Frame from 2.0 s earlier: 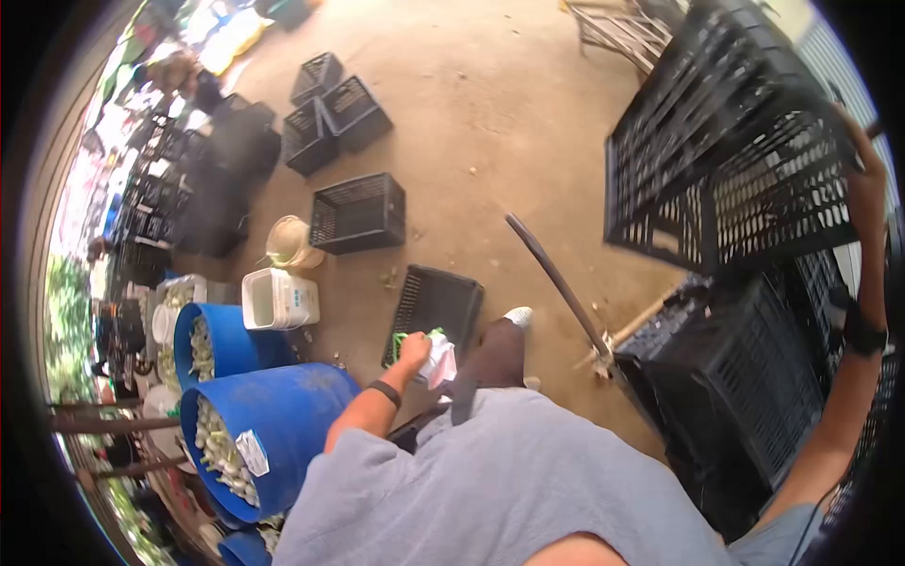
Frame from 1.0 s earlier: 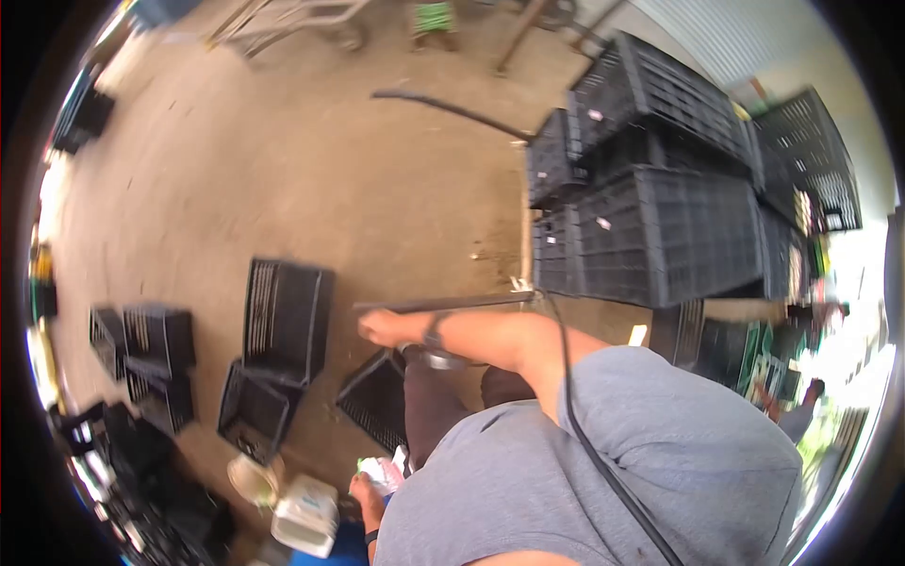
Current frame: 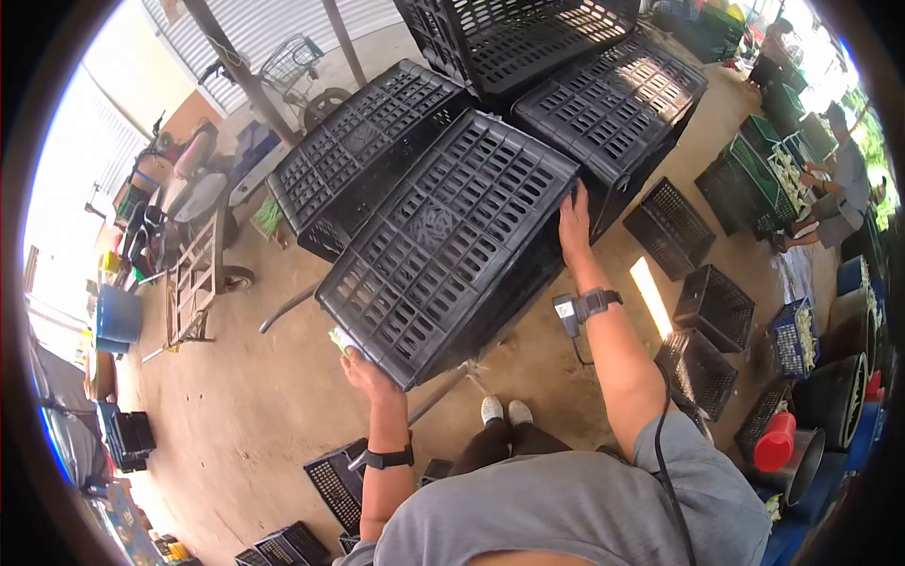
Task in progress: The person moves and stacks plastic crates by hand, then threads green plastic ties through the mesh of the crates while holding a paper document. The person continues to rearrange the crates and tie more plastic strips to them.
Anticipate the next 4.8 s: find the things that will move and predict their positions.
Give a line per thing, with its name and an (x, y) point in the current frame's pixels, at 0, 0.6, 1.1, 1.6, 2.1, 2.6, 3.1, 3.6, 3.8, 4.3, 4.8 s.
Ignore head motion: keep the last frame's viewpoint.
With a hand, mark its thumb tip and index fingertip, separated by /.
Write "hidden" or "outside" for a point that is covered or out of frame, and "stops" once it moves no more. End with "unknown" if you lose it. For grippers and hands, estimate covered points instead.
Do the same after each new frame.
paper label sheet with bunch of green ties: (341, 338) (292, 342) (294, 271) (439, 199) (435, 211) stops
black plastic crate: (450, 243) (426, 297) (429, 310) stops
green plastic tie: hidden hidden (526, 208) (527, 205) (538, 212) (531, 219) (538, 217) (524, 221) (519, 219) (524, 214) (583, 193)
left hand: (348, 349)/(347, 341) (300, 350)/(313, 346) (285, 275)/(274, 276) (451, 224)/(442, 223) (443, 238)/(436, 234) (451, 242)/(445, 232) (452, 244)/(446, 236) (455, 245)/(447, 233) (455, 245)/(446, 232) (455, 240)/(446, 231) (449, 239)/(443, 231)
right hand: (563, 191)/(576, 180) (560, 337)/(566, 293) (538, 221)/(542, 224) (544, 194)/(532, 200) (566, 213)/(562, 225) (544, 234)/(538, 242) (568, 240)/(563, 238) (528, 218)/(523, 217) (523, 219)/(520, 220) (527, 209)/(529, 212) (653, 217)/(653, 222)

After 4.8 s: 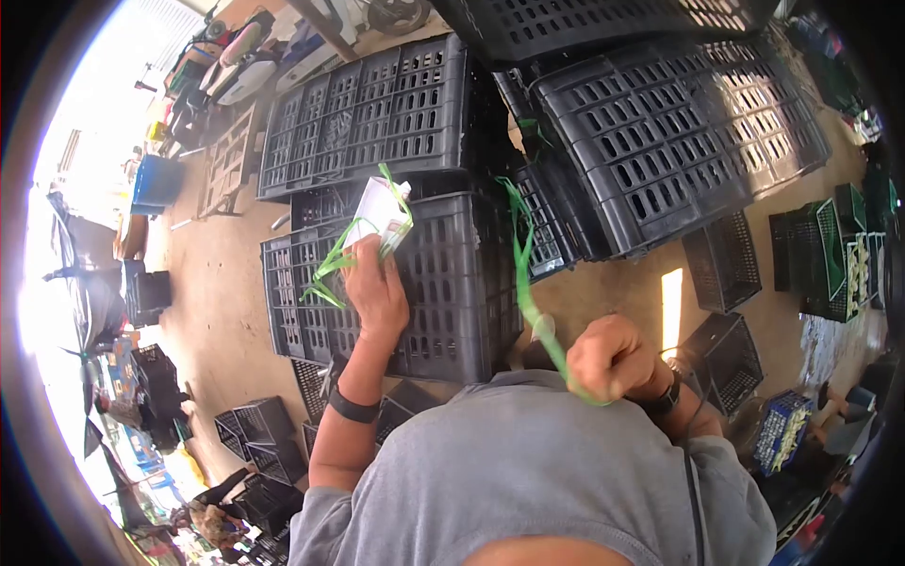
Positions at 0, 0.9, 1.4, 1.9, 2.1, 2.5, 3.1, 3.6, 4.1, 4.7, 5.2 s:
paper label sheet with bunch of green ties: (379, 216) (339, 275) (241, 212) (312, 188) (316, 183) (322, 179) (322, 178) (306, 216) (362, 321) (336, 252) (566, 48)
black plastic crate: (676, 141) (676, 141) (676, 141) (676, 141) (676, 141) (676, 141) (676, 141) (676, 141) (676, 141) (741, 204) (765, 231)
green plastic tie: (529, 290) (308, 347) (327, 261) (411, 246) (418, 247) (419, 256) (414, 250) (369, 270) hidden hidden hidden
green plastic tie: (529, 129) (529, 129) (529, 129) (529, 129) (527, 116) (510, 146) (532, 178) (423, 390) (318, 384) hidden hidden
left hand: (385, 255)/(383, 243) (315, 284)/(335, 266) (231, 251)/(234, 227) (292, 221)/(293, 210) (298, 219)/(296, 206) (301, 218)/(299, 205) (302, 216)/(303, 204) (280, 224)/(289, 231) (314, 314)/(325, 312) (353, 276)/(361, 277) (606, 129)/(586, 74)
right hand: (601, 376)/(600, 377) (305, 347)/(295, 338) (509, 175)/(500, 174) (533, 129)/(525, 128) (531, 133)/(526, 138) (517, 178)/(525, 164) (522, 241)/(526, 242) (443, 429)/(460, 443) (313, 383)/(330, 384) (710, 347)/(735, 325) (649, 265)/(657, 209)

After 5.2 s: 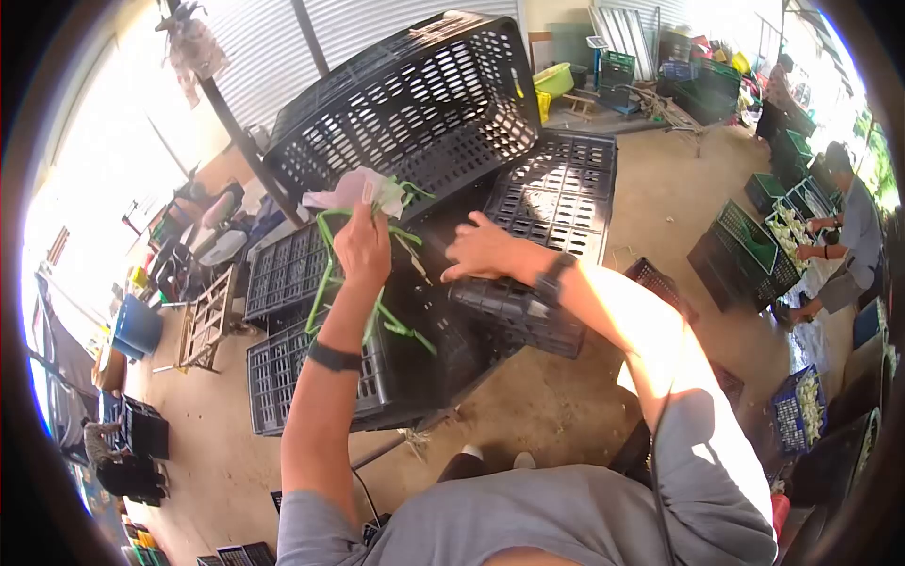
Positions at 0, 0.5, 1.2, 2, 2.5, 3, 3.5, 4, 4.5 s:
paper label sheet with bunch of green ties: (359, 194) (420, 157) (400, 181) (415, 183) (417, 176) (402, 261) (413, 239) (411, 352) (427, 372)
black plastic crate: (544, 233) (596, 211) (663, 402) (679, 483) hidden hidden hidden hidden hidden
black plastic crate: (410, 120) (415, 146) (397, 151) (420, 152) (402, 149) (526, 82) (644, 141) (611, 195) (640, 186)
left hand: (380, 216)/(370, 200) (431, 188)/(427, 186) (417, 201)/(412, 189) (425, 199)/(421, 188) (421, 196)/(418, 195) (396, 304)/(402, 288) (417, 252)/(420, 255) (422, 355)/(429, 361) (438, 348)/(428, 349)
right hand: (457, 282)/(454, 254) (591, 266)/(597, 260) (700, 376)/(691, 394) (594, 346)/(608, 328) (419, 120)/(404, 103) outside (669, 100)/(672, 94) (621, 147)/(620, 140) (583, 231)/(569, 223)

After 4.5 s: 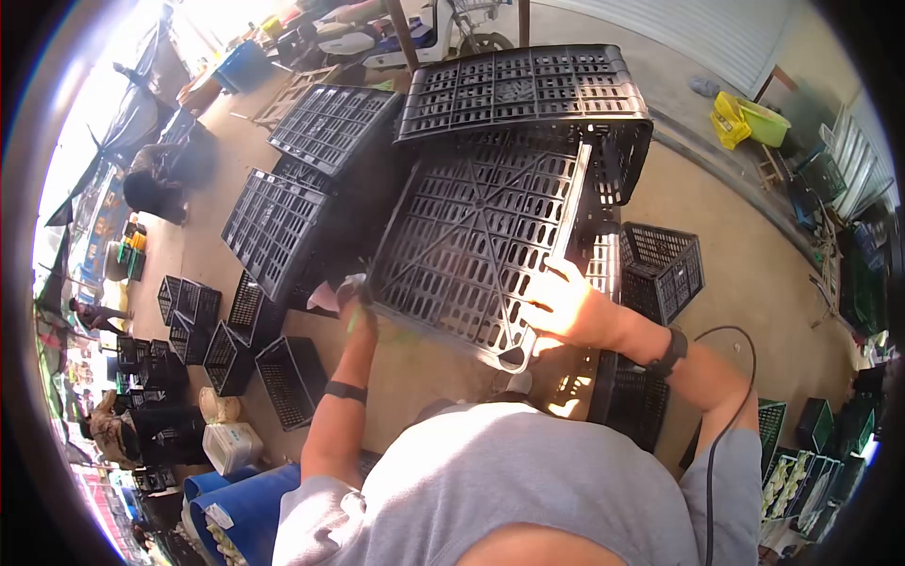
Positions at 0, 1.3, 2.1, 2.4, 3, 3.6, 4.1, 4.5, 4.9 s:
paper label sheet with bunch of green ties: (334, 296) (322, 324) (422, 389) (393, 372) (420, 435) (431, 421) (421, 397) (430, 400) (419, 342)
black plastic crate: (481, 248) (528, 277) (538, 306) stops
left hand: (360, 283)/(356, 276) (313, 346)/(317, 349) (427, 412)/(443, 397) (418, 426)/(436, 407) (409, 415)/(429, 401) (419, 410)/(434, 400) (430, 406)/(434, 385) (426, 403)/(437, 383) (432, 396)/(440, 394)
right hand: (539, 334)/(529, 311) (628, 247)/(615, 258) (475, 434)/(472, 421) (423, 425)/(421, 401) (438, 410)/(423, 394) (451, 400)/(443, 376) (452, 401)/(443, 384) (460, 402)/(454, 386) (467, 396)/(460, 388)

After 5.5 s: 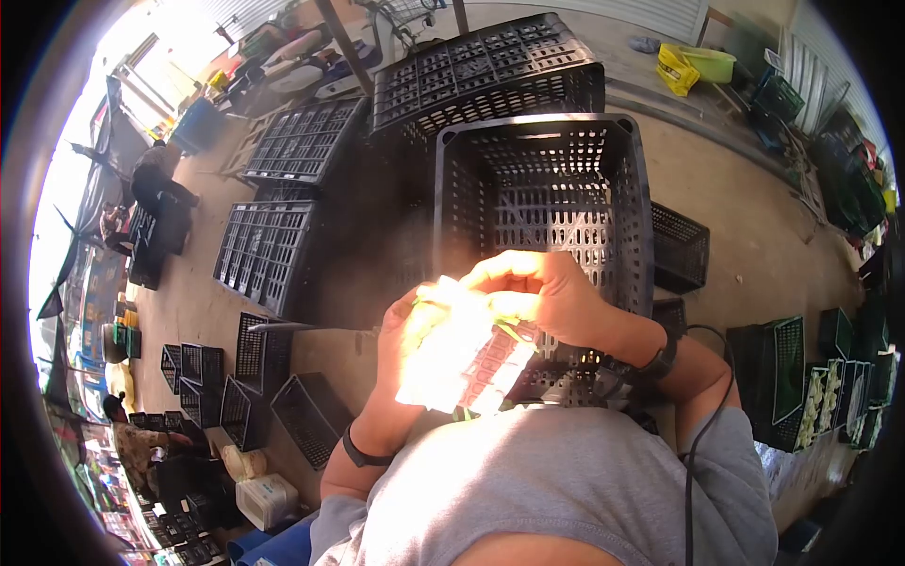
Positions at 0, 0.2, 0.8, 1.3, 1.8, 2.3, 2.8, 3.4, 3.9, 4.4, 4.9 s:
paper label sheet with bunch of green ties: (464, 354) (454, 357) (470, 341) (466, 337) (435, 329) (480, 300) (521, 308) (522, 308) (508, 283) (459, 389) (340, 410)
black plastic crate: (544, 241) (544, 241) (544, 241) (544, 241) (547, 263) (549, 256) (593, 293) (593, 293) (551, 242) (557, 239) (603, 384)
left hand: (442, 302)/(455, 296) (441, 308)/(452, 306) (476, 348)/(471, 329) (428, 331)/(430, 311) (437, 369)/(444, 362) (470, 341)/(481, 332) (513, 335)/(515, 309) (515, 339)/(518, 310) (502, 329)/(515, 315) (430, 397)/(435, 381) (325, 410)/(329, 400)
right hand: (492, 312)/(469, 289) (485, 304)/(475, 286) (492, 330)/(482, 312) (528, 269)/(524, 279) (653, 381)/(641, 376) (694, 320)/(688, 319) (616, 363)/(620, 370) (579, 369)/(613, 351) (586, 345)/(585, 328) (577, 389)/(575, 383) (520, 523)/(516, 506)

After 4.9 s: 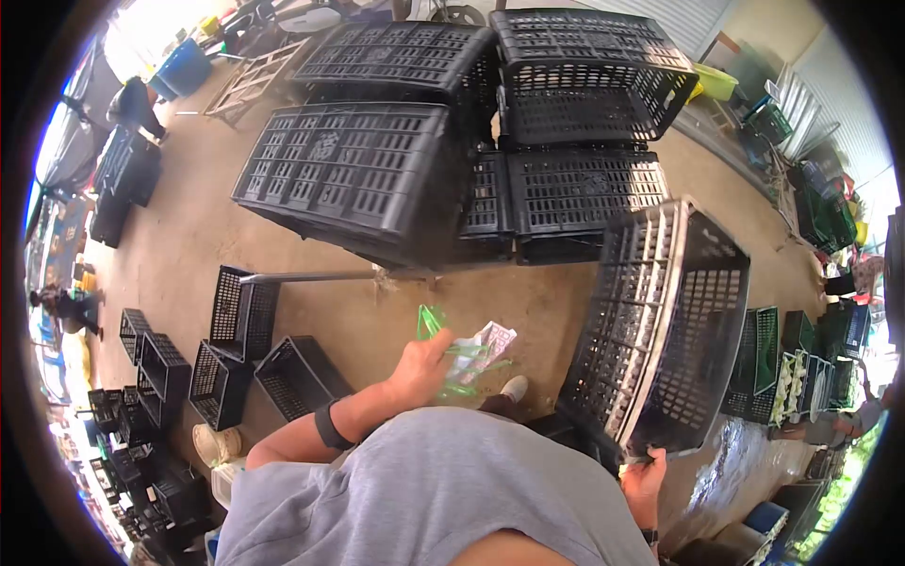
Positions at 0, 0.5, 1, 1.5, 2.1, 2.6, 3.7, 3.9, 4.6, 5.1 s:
paper label sheet with bunch of green ties: (474, 355) (332, 347) (257, 338) (212, 200) (363, 129) (397, 146) (392, 122) (391, 122) (382, 110) (383, 111)
black plastic crate: (361, 177) (361, 177) (345, 191) (313, 280) (319, 308) (315, 311) (381, 354) (412, 344) (427, 350) (431, 408)
black plastic crate: (658, 333) (579, 373) (557, 376) stops
black plastic crate: hidden hidden hidden (310, 142) (315, 189) (340, 201) (336, 218) (338, 218) (350, 203) (350, 204)
left hand: (449, 358)/(455, 344) (318, 333)/(319, 328) (241, 333)/(240, 333) (208, 204)/(210, 201) (340, 144)/(350, 134) (375, 147)/(383, 141) (373, 127)/(379, 120) (373, 127)/(379, 119) (367, 114)/(374, 102) (367, 114)/(374, 104)
right hand: (652, 447)/(644, 433) (528, 343)/(535, 333) (322, 120)/(350, 115) (285, 206)/(310, 206) (268, 255)/(288, 256) (285, 266)/(312, 271) (358, 357)/(376, 358) (353, 380)/(364, 384) (414, 346)/(418, 349) (378, 428)/(382, 425)

